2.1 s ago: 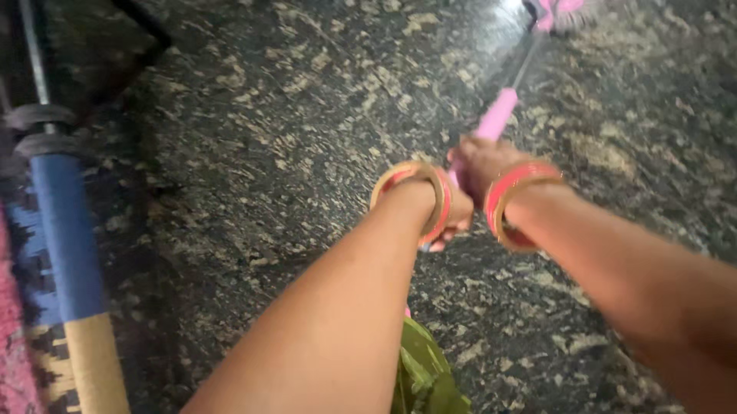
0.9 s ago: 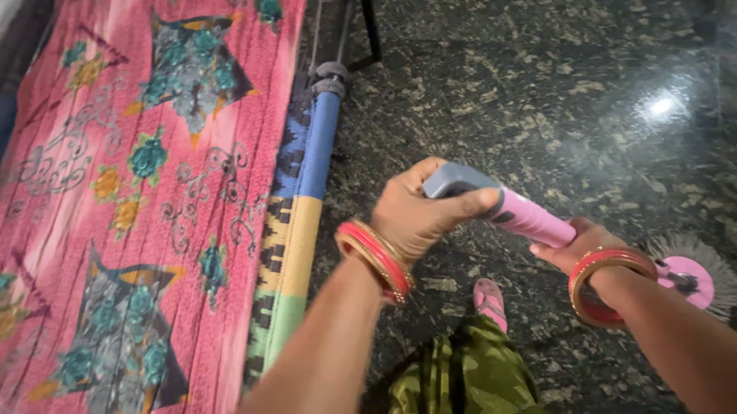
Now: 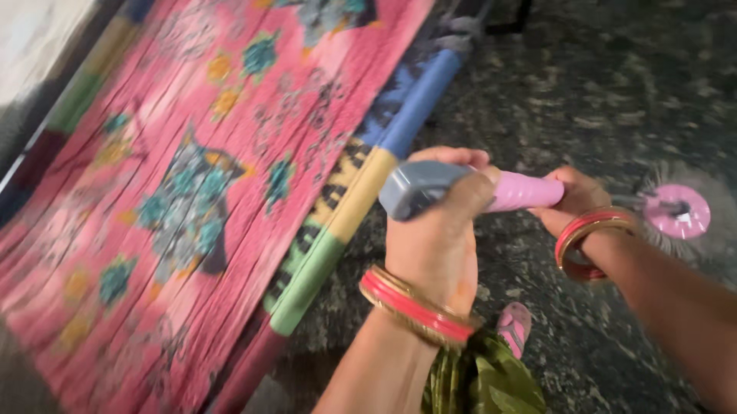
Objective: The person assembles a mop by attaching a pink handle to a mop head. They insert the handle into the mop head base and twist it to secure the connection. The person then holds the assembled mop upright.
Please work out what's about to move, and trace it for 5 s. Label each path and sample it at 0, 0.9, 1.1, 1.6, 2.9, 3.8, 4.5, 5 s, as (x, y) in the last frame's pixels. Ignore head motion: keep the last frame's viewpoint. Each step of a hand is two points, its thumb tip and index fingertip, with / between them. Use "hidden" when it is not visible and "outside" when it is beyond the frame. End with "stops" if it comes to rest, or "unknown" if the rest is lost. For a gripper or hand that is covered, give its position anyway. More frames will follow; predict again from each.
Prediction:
pink spin mop: (548, 192) (471, 225) (586, 260) (692, 373) (364, 231) (548, 320) (339, 287) (417, 244)
left hand: (488, 177)/(457, 157) (373, 230)/(376, 220) (532, 239)/(523, 230) outside/(728, 263) (161, 227)/(182, 267) (497, 274)/(486, 274) outside (451, 400)/(421, 362)
right hand: (528, 205)/(544, 190) (464, 226)/(476, 206) (548, 254)/(569, 245) (628, 351)/(650, 339) (377, 219)/(379, 195) (532, 298)/(550, 282) (371, 255)/(371, 231) (422, 212)/(428, 208)

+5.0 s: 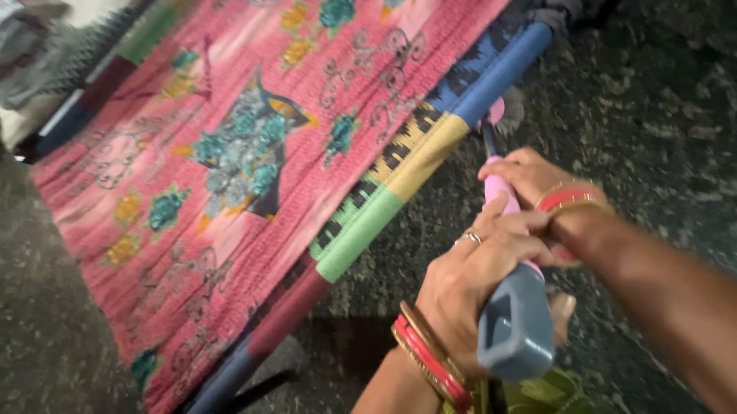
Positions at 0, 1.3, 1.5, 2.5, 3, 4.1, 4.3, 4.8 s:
pink spin mop: (499, 191) (381, 346) outside (319, 400) outside outside outside outside
left hand: (559, 306)/(536, 266) outside outside outside/(68, 400) outside outside outside outside
right hand: (490, 174)/(491, 175) (404, 328)/(399, 301) (345, 356)/(349, 331) (346, 359)/(359, 333) (578, 411)/(589, 386) outside/(492, 398) (370, 363)/(380, 340) (315, 359)/(327, 342)

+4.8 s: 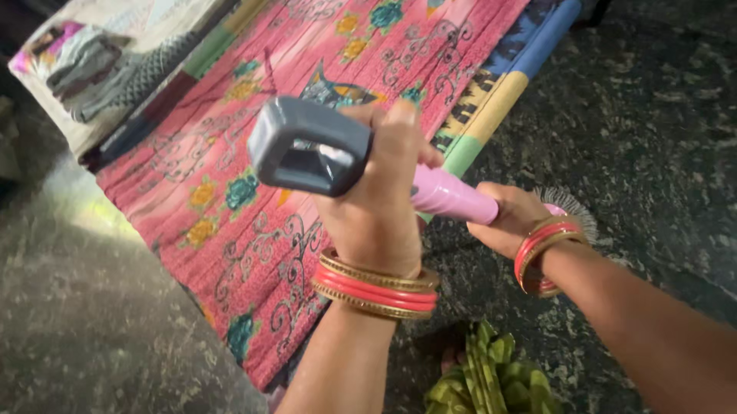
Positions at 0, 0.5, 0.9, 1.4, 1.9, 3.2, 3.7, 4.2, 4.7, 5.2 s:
pink spin mop: (481, 208) (650, 363) outside outside (429, 392) outside (339, 357) (406, 374) (532, 381) (544, 343)
left hand: (407, 114)/(398, 119) (629, 344)/(605, 336) outside outside outside outside (163, 397)/(163, 406) outside outside (474, 370)/(469, 340)
right hand: (473, 222)/(477, 211) (613, 352)/(615, 335) outside outside (447, 356)/(450, 335) outside (383, 322)/(381, 285) (426, 335)/(424, 323) (522, 350)/(527, 332) (516, 320)/(524, 321)

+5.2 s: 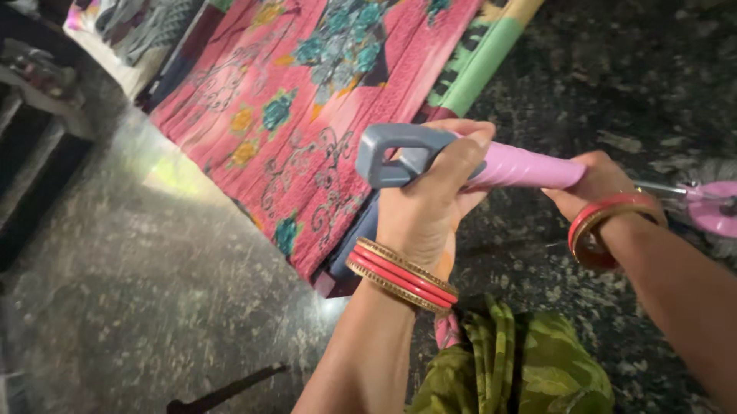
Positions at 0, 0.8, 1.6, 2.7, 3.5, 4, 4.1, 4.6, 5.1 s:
pink spin mop: (564, 174) (468, 189) (500, 220) (326, 328) (308, 364) (237, 339) (217, 348) outside outside
left hand: (476, 143)/(475, 131) (544, 278)/(500, 261) (378, 210)/(396, 205) outside (73, 315)/(117, 310) outside outside outside outside
right hand: (543, 186)/(553, 189) (464, 175)/(471, 195) (505, 228)/(520, 218) (329, 273)/(339, 260) (367, 346)/(383, 329) (316, 303)/(323, 284) (301, 302)/(305, 278) (322, 362)/(322, 337) outside/(317, 391)

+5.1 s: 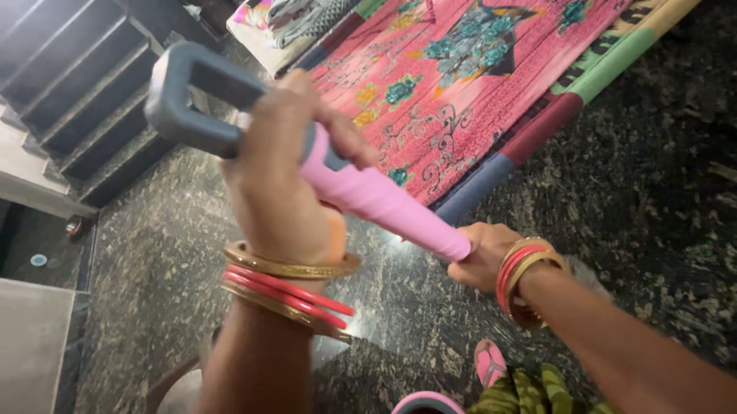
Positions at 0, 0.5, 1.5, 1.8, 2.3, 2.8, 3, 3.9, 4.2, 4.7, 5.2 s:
pink spin mop: (451, 244) (460, 219) (518, 249) (505, 248) (424, 150) (428, 92) (462, 129) (409, 89) (444, 125) (601, 249) outside
left hand: (287, 85)/(326, 123) (498, 220)/(480, 210) (620, 146)/(591, 115) (437, 32)/(431, 39) outside/(293, 13) outside outside outside outside (446, 68)/(538, 100) (631, 225)/(736, 312)
right hand: (458, 265)/(454, 253) (485, 230)/(481, 213) (489, 268)/(492, 246) (487, 266)/(486, 250) (443, 184)/(442, 169) (451, 145)/(467, 149) (477, 180)/(500, 185) (424, 136)/(437, 133) (453, 169)/(469, 173) (591, 284)/(608, 294) outside

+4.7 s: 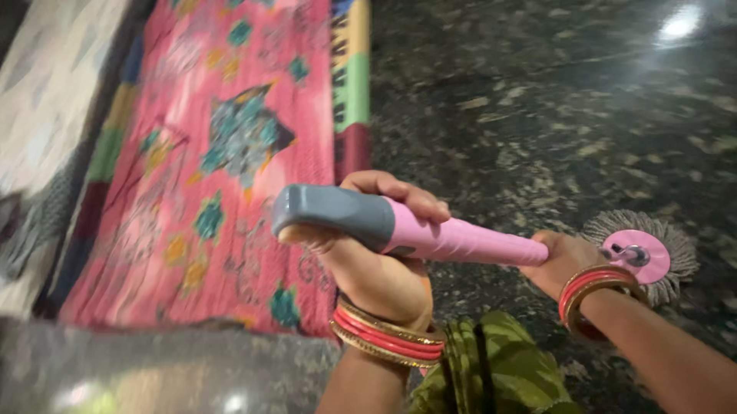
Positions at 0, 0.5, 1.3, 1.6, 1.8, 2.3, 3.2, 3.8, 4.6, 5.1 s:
pink spin mop: (527, 251) outside (380, 240) (380, 237) (412, 244) (560, 276) outside (692, 383) (519, 240) (720, 362)
left hand: (280, 242)/(391, 191) (630, 276)/(711, 254) (36, 119)/(201, 117) (181, 84)/(202, 110) (242, 106)/(247, 124) (463, 166)/(455, 168) outside outside (452, 104)/(456, 117) (710, 273)/(679, 261)
right hand: (519, 262)/(531, 256) (686, 338)/(710, 324) (424, 249)/(435, 230) (417, 247)/(425, 233) (440, 252)/(452, 242) (545, 279)/(559, 270) outside (662, 353)/(661, 358) (493, 253)/(527, 226) (679, 354)/(686, 335)

